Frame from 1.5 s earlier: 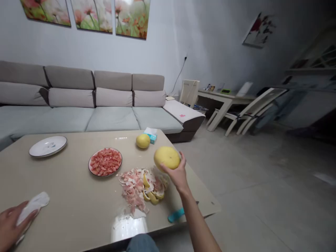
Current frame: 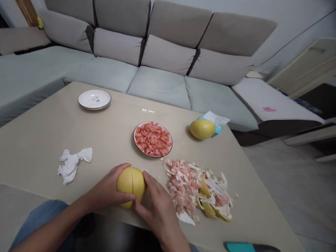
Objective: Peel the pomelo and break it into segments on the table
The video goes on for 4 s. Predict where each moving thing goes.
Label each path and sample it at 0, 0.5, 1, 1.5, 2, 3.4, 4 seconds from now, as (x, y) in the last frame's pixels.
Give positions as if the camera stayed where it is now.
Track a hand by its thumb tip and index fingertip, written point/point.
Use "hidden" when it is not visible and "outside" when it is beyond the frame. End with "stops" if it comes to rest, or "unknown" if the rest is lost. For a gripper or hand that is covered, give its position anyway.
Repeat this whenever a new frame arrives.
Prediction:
left hand: (131, 195)/(130, 165) (133, 196)/(131, 166) (130, 198)/(132, 165) (131, 196)/(133, 164) (132, 199)/(136, 166) stops
right hand: (138, 197)/(142, 171) (139, 197)/(141, 172) (145, 192)/(142, 179) (146, 191)/(142, 187) (147, 192)/(143, 186) (147, 193)/(145, 193) (146, 191)/(142, 190)

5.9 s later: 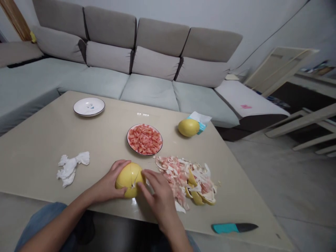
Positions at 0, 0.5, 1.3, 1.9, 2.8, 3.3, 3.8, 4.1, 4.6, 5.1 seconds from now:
scored yellow pomelo: (130, 180) (131, 179) (133, 183) (134, 182) (131, 186) (131, 185) (132, 188) (131, 186) (129, 188) (126, 191)
left hand: (126, 188)/(131, 162) (128, 187)/(133, 163) (133, 187)/(134, 165) (134, 189)/(138, 169) (127, 193)/(135, 167) (130, 195)/(137, 171) (131, 194)/(138, 172) (131, 192)/(135, 170) (126, 193)/(132, 171) (121, 196)/(132, 174)
right hand: (146, 180)/(144, 171) (143, 182)/(137, 175) (166, 176)/(161, 166) (149, 186)/(144, 180) (171, 176)/(169, 167) (143, 189)/(140, 178) (149, 186)/(142, 178) (145, 184)/(141, 178) (145, 180)/(139, 183) (148, 177)/(142, 181)

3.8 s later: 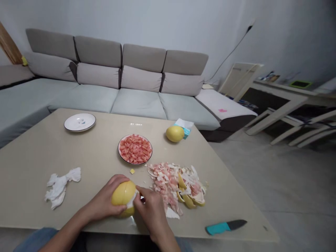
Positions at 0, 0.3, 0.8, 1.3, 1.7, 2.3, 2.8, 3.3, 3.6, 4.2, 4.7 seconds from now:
scored yellow pomelo: (124, 197) (123, 196) (121, 198) (118, 201) (115, 206) (116, 201) (116, 202) (117, 203) (118, 204) (115, 206) (114, 207)
strip of pomelo peel: hidden (134, 193) (132, 189) (134, 189) (162, 175) hidden hidden hidden hidden hidden hidden
strip of pomelo peel: hidden hidden hidden hidden hidden hidden hidden hidden (132, 196) (131, 196) (150, 180)
left hand: (124, 204)/(129, 180) (123, 202)/(126, 179) (119, 204)/(123, 180) (114, 207)/(124, 183) (107, 214)/(123, 188) (113, 206)/(122, 182) (113, 206)/(124, 183) (116, 210)/(127, 186) (116, 211)/(128, 187) (109, 213)/(123, 187) (105, 215)/(122, 189)
right hand: (141, 193)/(133, 186) (137, 192)/(132, 186) (135, 187)/(131, 191) (138, 184)/(133, 189) (165, 175)/(160, 182) (137, 176)/(130, 174) (159, 174)/(157, 167) (131, 198)/(128, 199) (134, 198)/(129, 198) (131, 197)/(129, 194) (149, 181)/(145, 175)

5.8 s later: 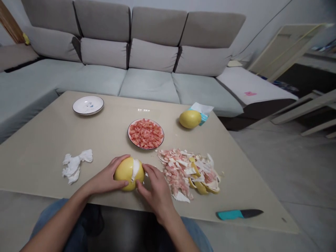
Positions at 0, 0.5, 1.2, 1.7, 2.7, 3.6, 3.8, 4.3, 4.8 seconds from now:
scored yellow pomelo: (130, 174) (130, 180) (130, 180) (131, 182) (126, 186) (130, 185) (131, 186) (128, 188) (127, 190)
strip of pomelo peel: hidden hidden hidden (142, 178) (188, 159) hidden hidden hidden hidden
strip of pomelo peel: hidden hidden hidden hidden hidden hidden (142, 180) (143, 180) (189, 165)
left hand: (127, 182)/(129, 156) (128, 184)/(130, 160) (129, 184)/(130, 161) (129, 187)/(131, 163) (129, 187)/(130, 163) (133, 188)/(135, 168) (133, 188)/(136, 168) (128, 192)/(135, 171) (125, 197)/(134, 171)
right hand: (140, 180)/(142, 164) (139, 183)/(142, 173) (144, 182)/(142, 176) (149, 178)/(145, 181) (185, 163)/(181, 162) (143, 185)/(140, 185) (147, 184)/(142, 182) (147, 180)/(143, 183) (186, 168)/(182, 168)

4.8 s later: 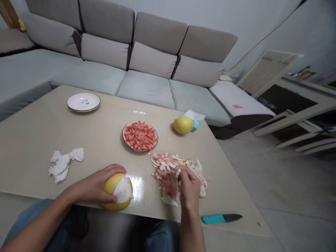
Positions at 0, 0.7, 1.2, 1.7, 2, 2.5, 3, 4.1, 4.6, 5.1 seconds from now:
scored yellow pomelo: (118, 192) (116, 192) (118, 192) (118, 193) (117, 194) (116, 192) (115, 195) (119, 195) (117, 197) (115, 199)
strip of pomelo peel: hidden hidden hidden (133, 186) (134, 187) (138, 183) (175, 166) (168, 169) stops
left hand: (115, 199)/(126, 173) (115, 199)/(126, 171) (116, 202)/(128, 174) (118, 203)/(130, 176) (113, 206)/(127, 177) (110, 204)/(125, 174) (108, 207)/(125, 177) (111, 208)/(128, 179) (110, 208)/(127, 180) (104, 205)/(126, 185)
right hand: (177, 172)/(173, 172) (184, 170)/(179, 163) (133, 193)/(130, 187) (136, 190)/(135, 190) (136, 187)/(135, 187) (136, 180)/(136, 180) (176, 172)/(172, 163) (133, 191)/(129, 189) (134, 189)/(132, 191) (131, 190)/(130, 186)

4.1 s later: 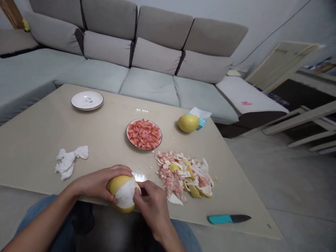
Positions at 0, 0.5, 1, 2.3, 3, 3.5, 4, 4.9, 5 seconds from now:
scored yellow pomelo: (124, 193) (122, 195) (120, 197) (121, 180) (124, 177) (129, 178) stops
strip of pomelo peel: hidden (138, 186) (136, 187) (184, 168) (183, 171) stops
left hand: (117, 206)/(133, 177) (115, 205)/(132, 178) (109, 203)/(131, 183) (119, 181)/(123, 162) (121, 174)/(123, 158) (128, 185)/(130, 165) (125, 185)/(128, 165) (126, 188)/(128, 168) (125, 189)/(129, 168)
right hand: (138, 189)/(134, 187) (138, 187)/(137, 189) (136, 188)/(135, 184) (181, 169)/(181, 161) (133, 181)/(136, 168) (140, 181)/(139, 173) (141, 182)/(139, 173) (143, 179)/(140, 174) (142, 180)/(141, 171)

